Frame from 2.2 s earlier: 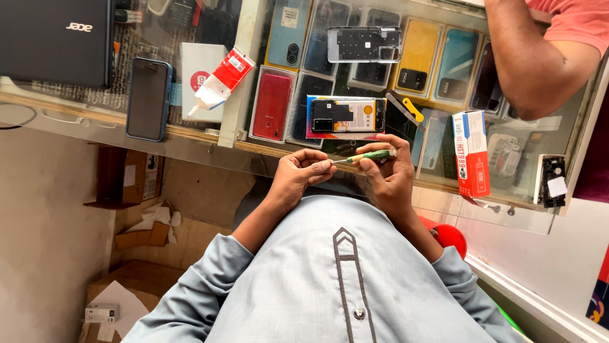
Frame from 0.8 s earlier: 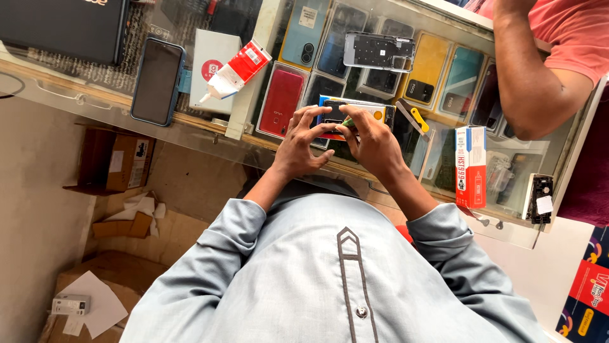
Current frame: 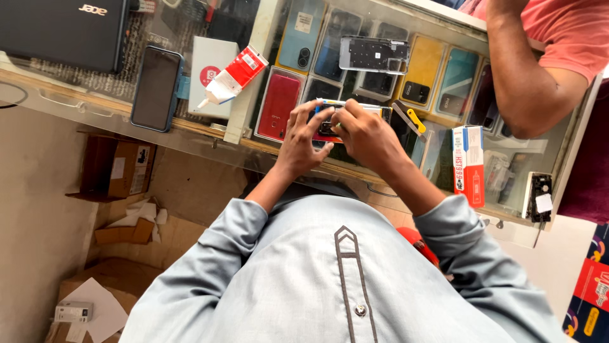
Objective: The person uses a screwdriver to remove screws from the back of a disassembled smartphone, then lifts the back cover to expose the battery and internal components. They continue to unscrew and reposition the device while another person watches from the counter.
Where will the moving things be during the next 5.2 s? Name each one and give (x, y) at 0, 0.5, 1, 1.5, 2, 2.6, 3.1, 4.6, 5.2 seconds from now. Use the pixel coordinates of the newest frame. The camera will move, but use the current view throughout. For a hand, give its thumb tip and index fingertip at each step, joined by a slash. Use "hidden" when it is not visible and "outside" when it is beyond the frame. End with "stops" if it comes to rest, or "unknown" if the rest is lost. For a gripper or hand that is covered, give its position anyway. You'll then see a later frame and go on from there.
green-handled screwdriver: (335, 121) hidden hidden hidden hidden hidden hidden hidden (445, 124)
opened smartphone with exposed battery: (352, 118) (354, 120) (357, 120) (358, 120) (357, 121) (358, 123) (358, 122) (370, 127) (410, 134)
left hand: (330, 145)/(331, 109) (332, 144)/(329, 101) (332, 143)/(330, 101) (332, 142)/(329, 100) (331, 142)/(327, 100) (332, 142)/(328, 101) (333, 142)/(328, 100) (346, 142)/(330, 85) (362, 98)/(375, 77)
right hand: (336, 130)/(338, 123) (329, 134)/(349, 128) (332, 136)/(353, 128) (337, 133)/(341, 124) (336, 138)/(333, 124) (335, 138)/(349, 135) (339, 130)/(355, 133) (410, 120)/(406, 118) (440, 198)/(427, 166)

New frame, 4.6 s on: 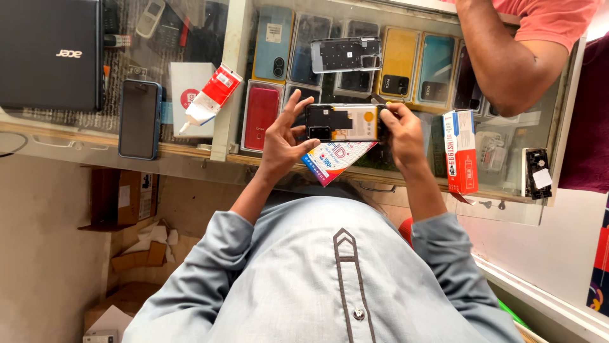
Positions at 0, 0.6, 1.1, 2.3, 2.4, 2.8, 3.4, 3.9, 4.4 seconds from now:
green-handled screwdriver: hidden (421, 108) (421, 108) (421, 108) (421, 108) (421, 108) (423, 110) (425, 112) (355, 72)
opened smartphone with exposed battery: (344, 123) (372, 136) (364, 129) (364, 135) (362, 128) (352, 137) (348, 134) (351, 132) (343, 129)
left hand: (321, 143)/(297, 88) (322, 99)/(334, 76) (333, 75)/(338, 51) (322, 81)/(337, 64) (319, 82)/(330, 69) (329, 141)/(324, 121) (335, 162)/(317, 123) (335, 166)/(320, 120) (325, 154)/(310, 110)
right hand: (385, 110)/(382, 108) (418, 185)/(403, 154) (393, 184)/(379, 149) (394, 197)/(391, 168) (398, 180)/(396, 157) (392, 118)/(388, 111) (398, 115)/(407, 103) (420, 114)/(428, 113) (350, 72)/(353, 65)

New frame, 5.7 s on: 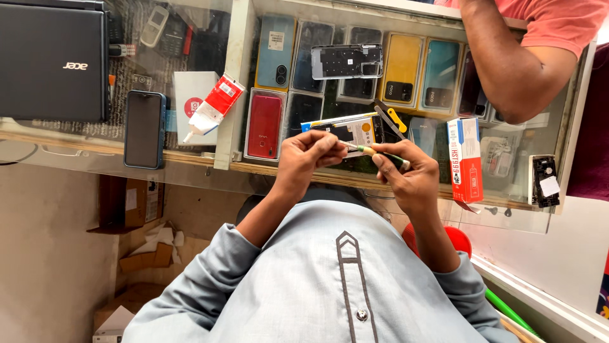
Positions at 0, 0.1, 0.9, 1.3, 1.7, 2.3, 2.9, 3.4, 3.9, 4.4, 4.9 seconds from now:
green-handled screwdriver: (375, 153) (375, 157) (368, 157) (368, 159) (370, 163) (373, 166) (377, 166) (392, 174) (387, 187) (380, 185) (373, 170)
left hand: (329, 137)/(336, 140) (330, 147)/(336, 150) (321, 151)/(330, 151) (325, 151)/(335, 152) (326, 151)/(335, 152) (325, 151)/(333, 153) (329, 152)/(335, 152) (326, 162)/(332, 163) (329, 171)/(335, 169) (335, 169)/(339, 168) (332, 164)/(341, 159)
right hand: (375, 157)/(374, 146) (377, 160)/(376, 151) (378, 158)/(389, 153) (378, 161)/(391, 157) (377, 164)/(392, 161) (380, 165)/(395, 163) (385, 161)/(397, 160) (406, 171)/(420, 168) (392, 188)/(411, 184) (378, 181)/(397, 181) (375, 163)/(388, 155)

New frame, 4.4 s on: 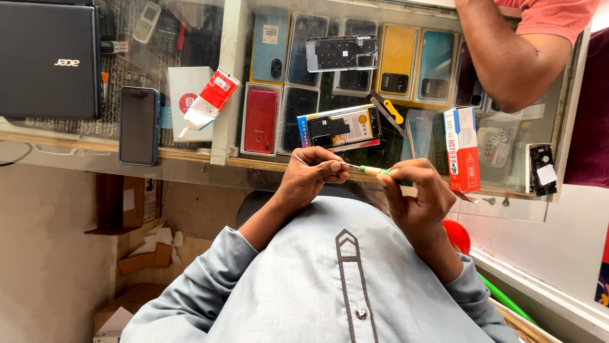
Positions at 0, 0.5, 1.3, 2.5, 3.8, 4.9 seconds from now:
green-handled screwdriver: (383, 172) (376, 156) (343, 118) (331, 117) stops
left hand: (334, 162)/(338, 160) (331, 157)/(340, 152) (334, 154)/(334, 118) (331, 153)/(332, 122) (329, 153)/(322, 107) (329, 153)/(322, 108)
right hand: (379, 172)/(398, 171) (374, 155)/(388, 146) (336, 120)/(343, 107) (329, 120)/(332, 109) (327, 122)/(338, 112) (327, 120)/(341, 116)

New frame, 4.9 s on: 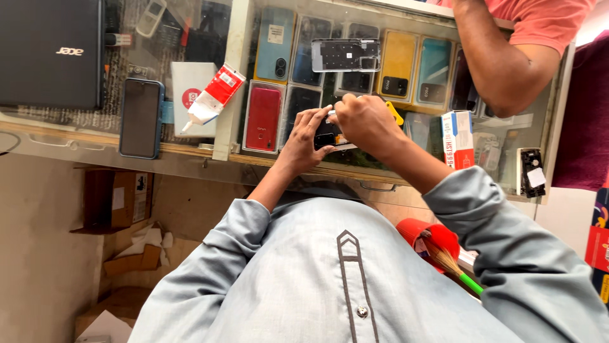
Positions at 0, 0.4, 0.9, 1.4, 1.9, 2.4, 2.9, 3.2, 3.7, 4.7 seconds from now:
green-handled screwdriver: (336, 115) (336, 115) (348, 115) (384, 135) (373, 152) (428, 132) (418, 133) stops
opened smartphone with exposed battery: (341, 131) (340, 130) (343, 130) (349, 128) (353, 121) (353, 121) (354, 121) (351, 124) (351, 131) (327, 154)
left hand: (334, 150)/(329, 106) (333, 151)/(328, 105) (334, 152)/(329, 105) (338, 144)/(332, 116) (334, 143)/(337, 146) (296, 139)/(295, 150) (321, 142)/(314, 151) (320, 144)/(315, 153) (313, 129)/(314, 139) (315, 101)/(319, 114)
right hand: (334, 118)/(348, 114) (333, 121)/(348, 114) (341, 119)/(351, 112) (385, 132)/(385, 127) (383, 146)/(379, 142) (427, 135)/(436, 122) (365, 144)/(381, 99) (361, 146)/(369, 101) (354, 156)/(367, 118) (338, 163)/(330, 154)

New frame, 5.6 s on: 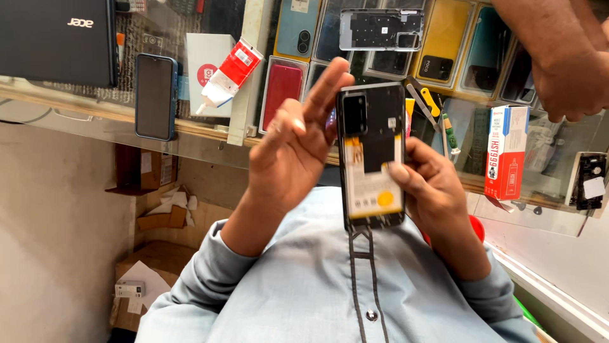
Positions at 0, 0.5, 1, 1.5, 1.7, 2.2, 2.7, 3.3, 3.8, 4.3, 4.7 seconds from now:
opened smartphone with exposed battery: (372, 155) (390, 198) (383, 194) (377, 188) (378, 186) (381, 193) (379, 194) (372, 152) (374, 150) (425, 148) (397, 146)
left hand: (284, 114)/(291, 143) (316, 142)/(319, 159) (305, 158)/(309, 182) (306, 163)/(310, 176) (310, 175)/(315, 188) (315, 174)/(318, 192) (316, 163)/(320, 179) (341, 148)/(343, 162) (327, 132)/(340, 146) (359, 42)/(353, 41) (338, 69)/(337, 72)
right hand: (397, 166)/(385, 152) (422, 223)/(407, 191) (415, 213)/(398, 189) (403, 213)/(394, 195) (401, 206)/(390, 189) (404, 207)/(393, 190) (407, 207)/(393, 176) (402, 157)/(384, 137) (404, 154)/(389, 135) (448, 158)/(437, 138) (416, 156)/(405, 137)

